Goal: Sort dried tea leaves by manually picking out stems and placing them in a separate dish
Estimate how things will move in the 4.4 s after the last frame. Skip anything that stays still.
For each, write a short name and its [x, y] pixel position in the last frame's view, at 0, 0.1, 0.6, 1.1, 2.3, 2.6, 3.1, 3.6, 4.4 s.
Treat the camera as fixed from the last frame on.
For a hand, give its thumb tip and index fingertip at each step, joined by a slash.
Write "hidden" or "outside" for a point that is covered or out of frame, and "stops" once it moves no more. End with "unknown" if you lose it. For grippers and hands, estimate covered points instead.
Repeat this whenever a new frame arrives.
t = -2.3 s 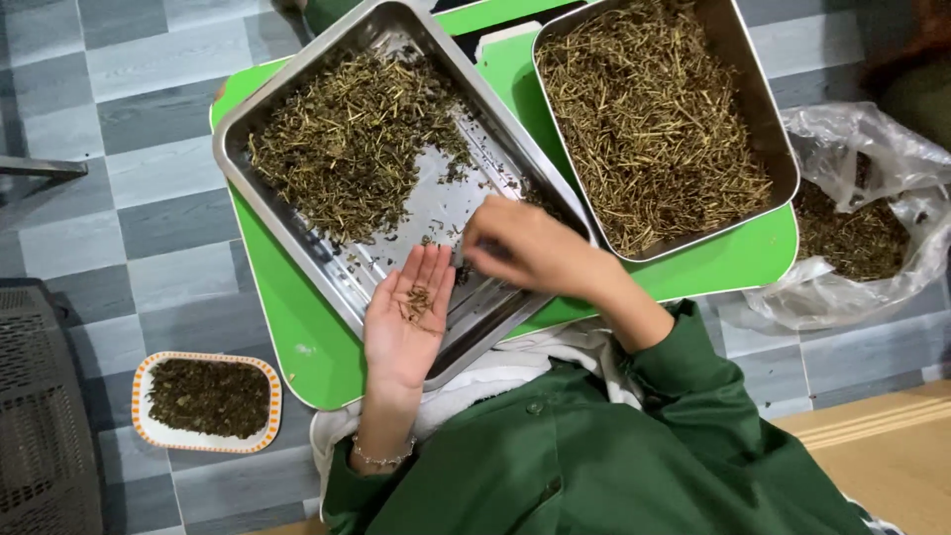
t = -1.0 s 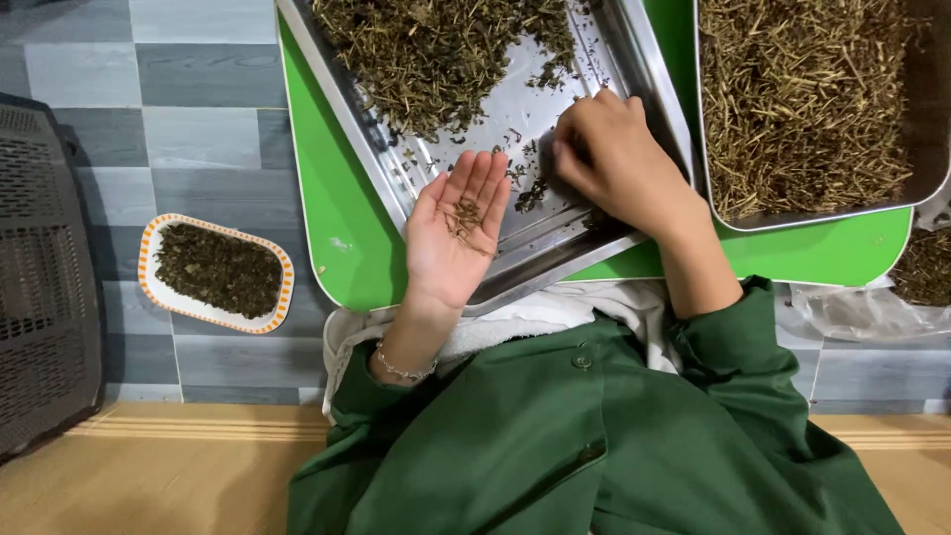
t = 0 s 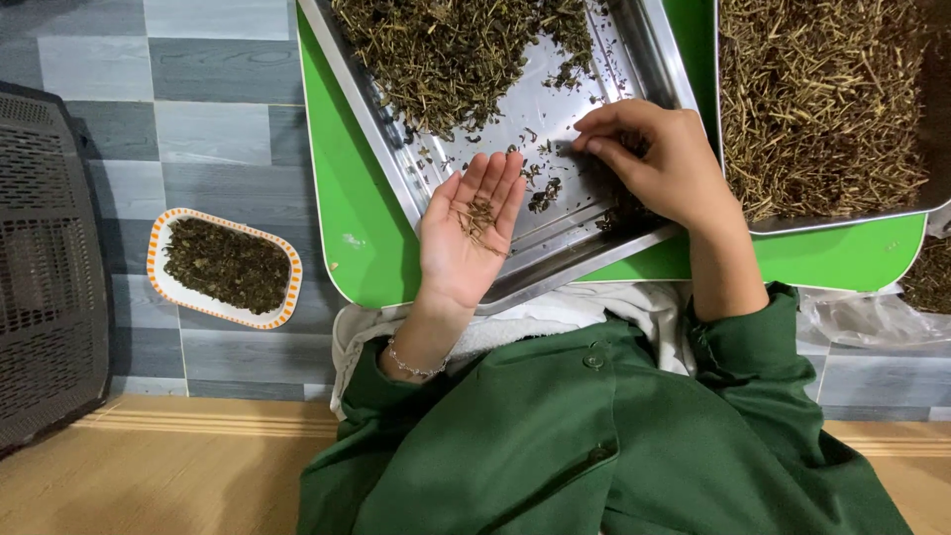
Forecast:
small bunch of light brown tea stems: [477, 218] [477, 218] [502, 221] [475, 218] [478, 217] [478, 219] [479, 218] [479, 218] [488, 221]
left hand: [459, 175]/[487, 159] [460, 176]/[488, 157] [482, 185]/[521, 167] [453, 179]/[491, 152] [457, 177]/[492, 154] [459, 179]/[493, 157] [461, 178]/[493, 158] [461, 177]/[493, 159] [471, 178]/[510, 163]
right hand: [584, 145]/[577, 130] [584, 158]/[571, 139] [509, 202]/[504, 189] [531, 136]/[534, 128] [536, 180]/[542, 163] [548, 168]/[549, 160] [554, 183]/[549, 171] [546, 185]/[545, 175] [601, 166]/[612, 150]

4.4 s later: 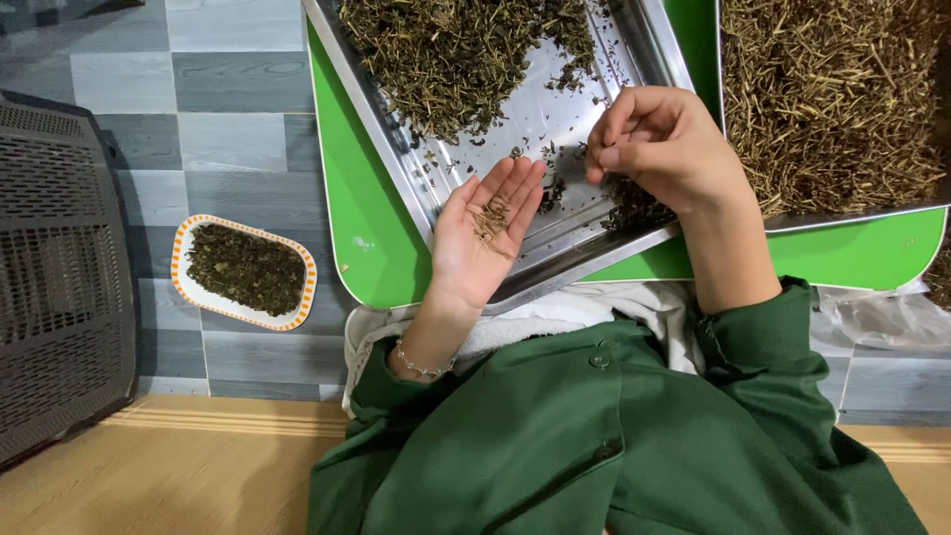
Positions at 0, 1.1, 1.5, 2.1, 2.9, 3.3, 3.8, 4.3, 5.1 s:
left hand: [475, 178]/[512, 163] [453, 172]/[479, 144] [456, 172]/[481, 148] [456, 173]/[481, 151] [457, 175]/[482, 154] [452, 176]/[473, 152] [453, 174]/[475, 154] [457, 174]/[477, 153] [459, 175]/[481, 160]
right hand: [600, 164]/[611, 147] [575, 191]/[574, 166] [554, 208]/[555, 197] [564, 196]/[563, 189] [546, 174]/[547, 171] [528, 189]/[531, 188] [581, 142]/[586, 142] [536, 162]/[544, 164] [571, 157]/[573, 147]

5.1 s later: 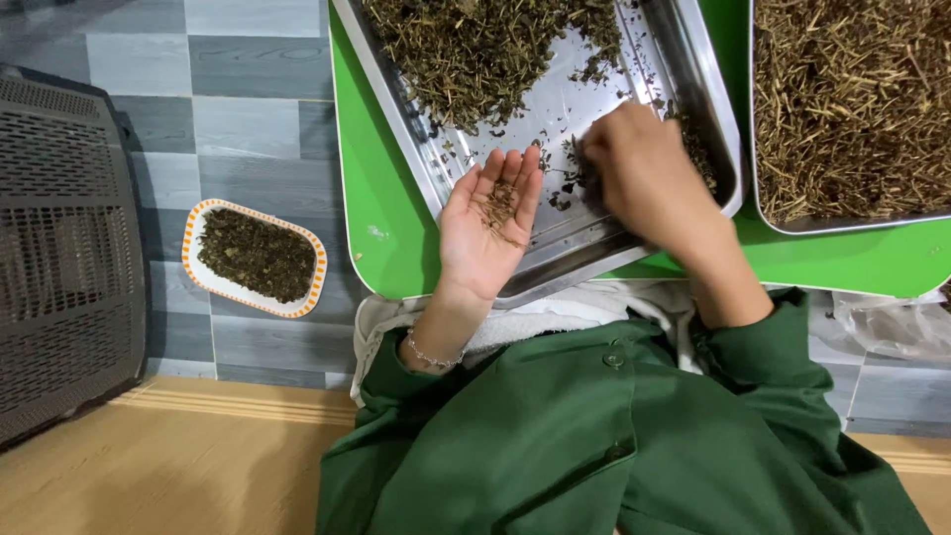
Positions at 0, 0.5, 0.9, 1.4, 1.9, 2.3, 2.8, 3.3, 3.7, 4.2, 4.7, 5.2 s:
small bunch of light brown tea stems: [498, 207] [499, 206] [503, 210] [503, 211] [503, 208] [503, 207] [503, 207] [477, 208] [453, 209] [463, 204] [465, 206] [476, 211]
left hand: [478, 168]/[501, 153] [479, 169]/[502, 156] [488, 171]/[521, 155] [487, 171]/[518, 155] [488, 169]/[521, 154] [487, 169]/[521, 152] [488, 169]/[526, 146] [451, 169]/[491, 152] [422, 173]/[457, 147] [437, 170]/[472, 149] [438, 169]/[476, 150] [452, 168]/[488, 155]
right hand: [592, 153]/[595, 144] [561, 168]/[566, 162] [602, 143]/[602, 145] [614, 142]/[625, 127] [622, 142]/[617, 140] [605, 126]/[614, 118] [548, 182]/[544, 174] [583, 148]/[582, 133] [596, 139]/[596, 134] [602, 132]/[603, 129] [634, 128]/[628, 115] [624, 161]/[630, 130]

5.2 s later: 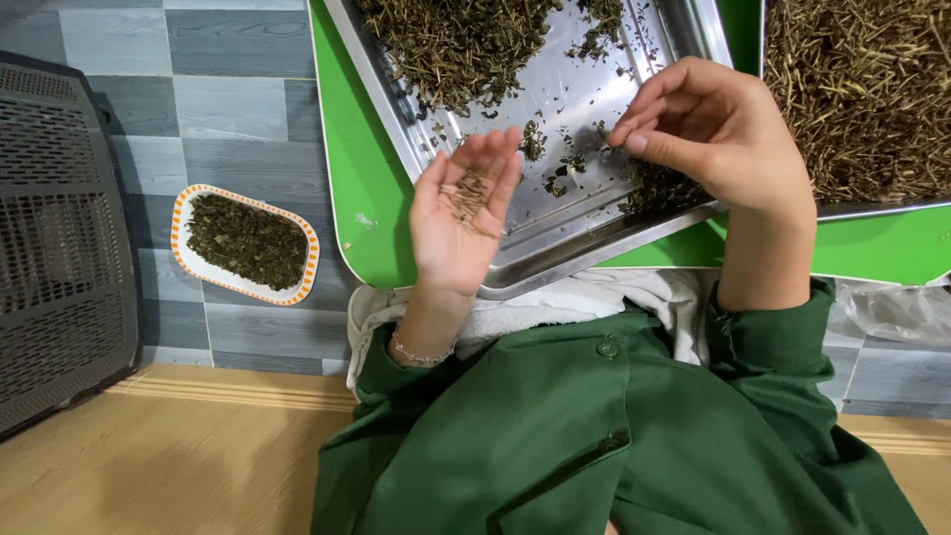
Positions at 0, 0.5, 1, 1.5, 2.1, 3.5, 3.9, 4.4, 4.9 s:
small bunch of light brown tea stems: [468, 199] [529, 214] [465, 199] [479, 199] [496, 208] [506, 209] [437, 190] [447, 191] [452, 191]
left hand: [442, 153]/[480, 140] [516, 167]/[561, 153] [436, 153]/[484, 128] [444, 151]/[502, 113] [475, 154]/[524, 127] [489, 161]/[536, 131] [402, 144]/[443, 101] [420, 148]/[457, 106] [427, 149]/[459, 112]
right hand: [625, 145]/[632, 112] [574, 173]/[551, 174] [625, 103]/[625, 111] [514, 177]/[510, 163] [519, 173]/[520, 170] [535, 207]/[520, 200] [546, 163]/[537, 135] [539, 182]/[533, 161] [541, 158]/[534, 157]

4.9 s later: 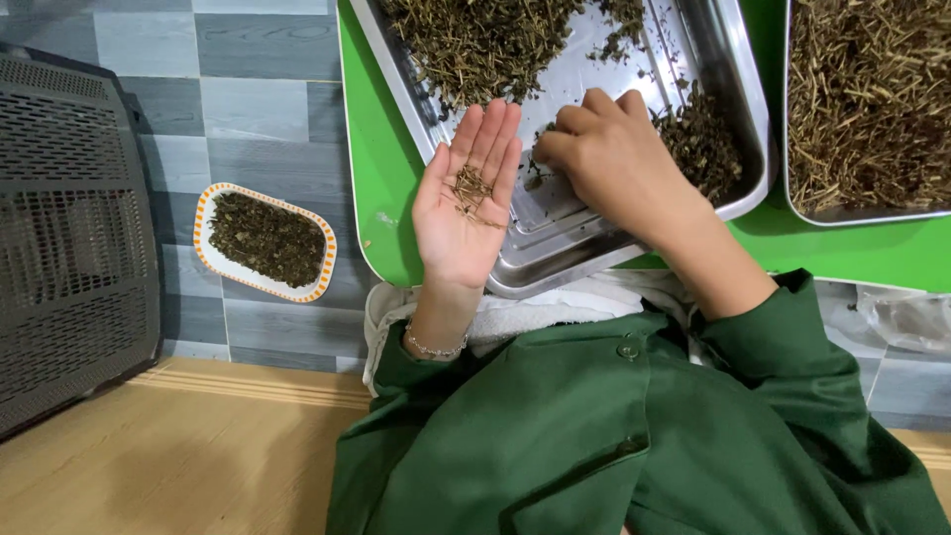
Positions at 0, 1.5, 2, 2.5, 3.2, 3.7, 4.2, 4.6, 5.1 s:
small bunch of light brown tea stems: [470, 189] [473, 189] [475, 191] [522, 198] [502, 193] [487, 193] [482, 192] [490, 195] [481, 194]
left hand: [446, 147]/[479, 111] [446, 146]/[476, 117] [449, 147]/[480, 118] [513, 151]/[559, 130] [483, 145]/[528, 120] [468, 140]/[515, 117] [463, 146]/[505, 117] [473, 151]/[484, 150] [461, 149]/[504, 117]
right hand: [558, 157]/[551, 157] [639, 115]/[633, 100] [591, 136]/[595, 136] [560, 206]/[553, 194] [624, 94]/[635, 89] [589, 81]/[572, 70] [585, 92]/[581, 87] [512, 176]/[482, 162] [556, 134]/[560, 136]

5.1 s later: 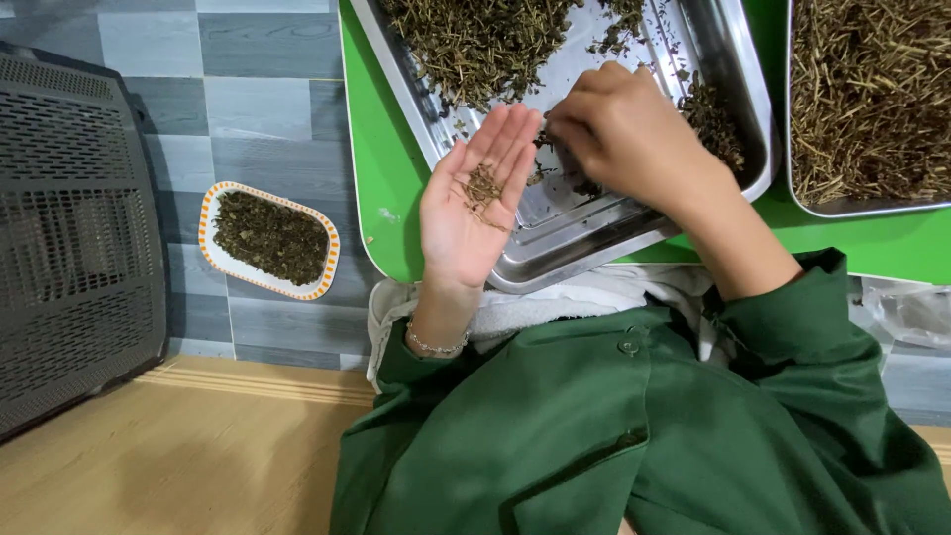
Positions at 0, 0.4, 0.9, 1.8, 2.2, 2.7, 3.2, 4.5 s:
left hand: [462, 142]/[504, 110] [459, 139]/[499, 112] [460, 141]/[500, 114] [479, 145]/[508, 129] [461, 144]/[500, 114] [460, 143]/[505, 109] [452, 144]/[489, 112] [452, 142]/[489, 113]
right hand: [556, 127]/[561, 129] [574, 131]/[573, 131] [614, 137]/[607, 119] [518, 166]/[503, 156] [549, 136]/[564, 130] [553, 145]/[551, 139] [541, 169]/[553, 151] [551, 178]/[545, 159]

